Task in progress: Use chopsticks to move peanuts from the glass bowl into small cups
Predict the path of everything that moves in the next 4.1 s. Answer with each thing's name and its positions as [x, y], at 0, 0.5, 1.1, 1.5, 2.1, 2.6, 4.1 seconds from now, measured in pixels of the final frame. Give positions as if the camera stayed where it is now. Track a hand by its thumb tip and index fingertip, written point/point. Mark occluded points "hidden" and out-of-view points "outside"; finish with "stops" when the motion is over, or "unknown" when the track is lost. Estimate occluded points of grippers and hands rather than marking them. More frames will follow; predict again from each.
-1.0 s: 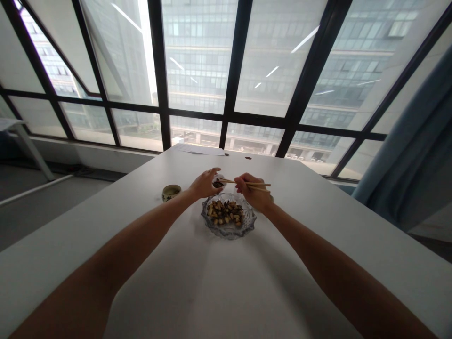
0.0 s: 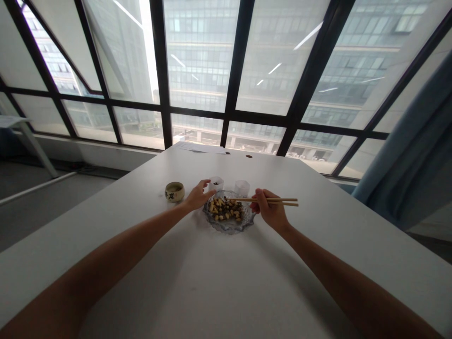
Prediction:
pair of wooden chopsticks: [264, 201] [275, 215] [280, 224] [277, 220] [277, 214] [274, 219] [275, 219]
left hand: [214, 191]/[210, 182] [209, 199]/[213, 194] stops
right hand: [257, 189]/[254, 201] [278, 205]/[269, 212] [280, 214]/[270, 220] [272, 210]/[266, 219] [278, 203]/[267, 211] [276, 209]/[266, 215] [275, 211]/[267, 217]

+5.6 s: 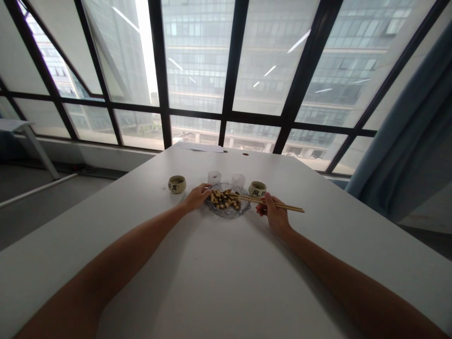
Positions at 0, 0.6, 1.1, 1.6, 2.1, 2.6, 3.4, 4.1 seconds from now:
left hand: [210, 191]/[212, 187] [210, 191]/[212, 186] [210, 191]/[212, 187] [210, 191]/[212, 187] [210, 189]/[212, 183] [185, 190]/[180, 176] [194, 189]/[184, 178] [216, 182]/[215, 166]
right hand: [266, 192]/[261, 201] [263, 194]/[260, 202] [252, 202]/[252, 209] [255, 192]/[252, 202] [260, 192]/[257, 201] [259, 198]/[255, 205] [259, 198]/[255, 204] [266, 193]/[258, 199]

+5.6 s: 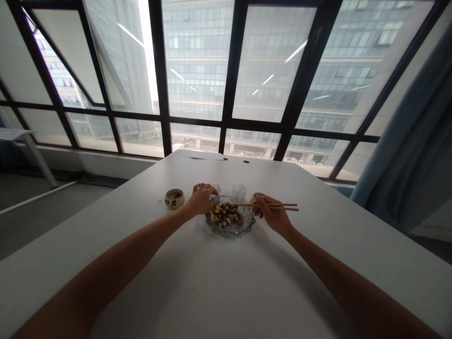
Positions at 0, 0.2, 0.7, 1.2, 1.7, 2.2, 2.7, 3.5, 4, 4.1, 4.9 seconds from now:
pair of wooden chopsticks: [264, 206] [266, 206] [269, 204] [270, 204] [271, 204] [250, 193] [267, 202] [266, 216] [263, 217] [263, 217] [262, 214]
dark peanut: hidden hidden hidden hidden [232, 196] [219, 185] hidden hidden hidden hidden hidden
left hand: [216, 201]/[216, 196] [216, 201]/[217, 198] [216, 197]/[217, 193] [212, 196]/[209, 195] [211, 196]/[208, 194] [213, 195]/[210, 191] [213, 194]/[207, 191] [202, 189]/[197, 188] [185, 194]/[177, 184] stops
right hand: [256, 197]/[254, 207] [260, 195]/[256, 205] [266, 192]/[261, 204] [267, 191]/[261, 202] [271, 193]/[263, 202] [242, 185]/[240, 193] [264, 190]/[257, 203] [262, 204]/[257, 215] [259, 207]/[255, 219] [259, 207]/[255, 218] [254, 204]/[253, 216]

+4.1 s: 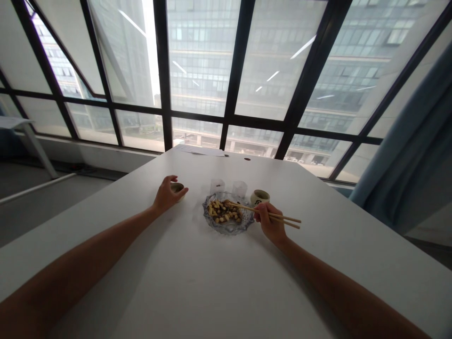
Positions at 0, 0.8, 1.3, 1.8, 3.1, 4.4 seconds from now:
pair of wooden chopsticks: [263, 213] [262, 209] [260, 208] [263, 208] [257, 221] [257, 219]
right hand: [259, 203]/[255, 213] [255, 200]/[253, 212] [247, 201]/[251, 212] [262, 196]/[256, 206] [250, 214]/[247, 219] [247, 213]/[248, 219]

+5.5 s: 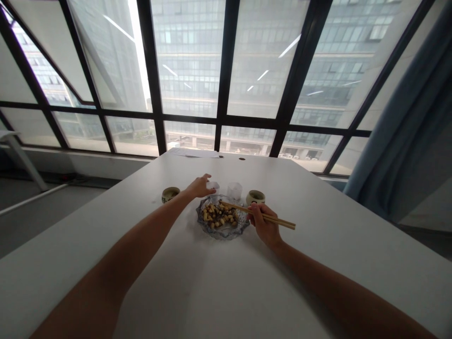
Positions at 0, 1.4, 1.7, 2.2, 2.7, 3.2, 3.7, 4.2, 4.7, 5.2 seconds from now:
pair of wooden chopsticks: [258, 214] [256, 203] [259, 206] [259, 204] [255, 205] [262, 201] [275, 188] [284, 186] [271, 197] [269, 195]
small clear plastic cup: [213, 187] [213, 191] [213, 191] [213, 191] [213, 191] [213, 191] [213, 191] [215, 188] [224, 183] [216, 184]
dark peanut: hidden hidden hidden hidden hidden hidden [232, 189] [249, 190] [231, 182] hidden
left hand: [215, 192]/[212, 177] [209, 196]/[205, 189] [209, 203]/[210, 194] [205, 204]/[210, 197] [206, 202]/[210, 196] [180, 202]/[176, 191] [179, 203]/[173, 193] [220, 192]/[214, 179] [226, 192]/[227, 170] [220, 186]/[214, 174]
right hand: [253, 204]/[250, 214] [242, 198]/[247, 210] [247, 193]/[250, 211] [248, 193]/[248, 208] [243, 198]/[246, 209] [252, 191]/[251, 204] [267, 176]/[263, 190] [276, 174]/[273, 187] [261, 187]/[257, 195] [264, 180]/[259, 197]

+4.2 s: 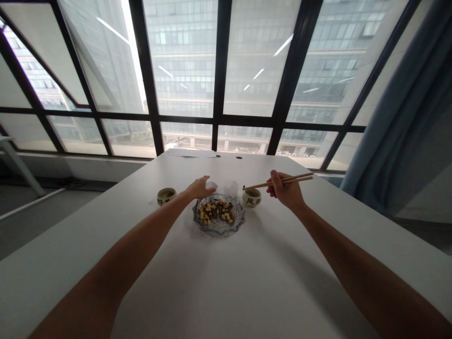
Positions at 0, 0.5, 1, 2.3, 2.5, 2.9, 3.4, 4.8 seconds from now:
pair of wooden chopsticks: [278, 182] [266, 193] [264, 191] [266, 190] [266, 190] [249, 184] [248, 188] [248, 204]
small clear plastic cup: [211, 186] [220, 181] [213, 183] [208, 187] [208, 188] [206, 192] [208, 191] [205, 190]
dark peanut: [244, 187] [226, 180] hidden hidden hidden hidden hidden hidden
dark peanut: hidden hidden hidden [228, 199] [227, 197] [213, 182] hidden hidden
left hand: [216, 191]/[211, 178] [223, 190]/[223, 169] [217, 185]/[210, 172] unknown
right hand: [270, 170]/[268, 183] [256, 184]/[253, 192] [258, 177]/[254, 194] [260, 176]/[256, 191] [261, 176]/[256, 191] [243, 173]/[239, 184] [240, 175]/[239, 190] [237, 196]/[240, 208]

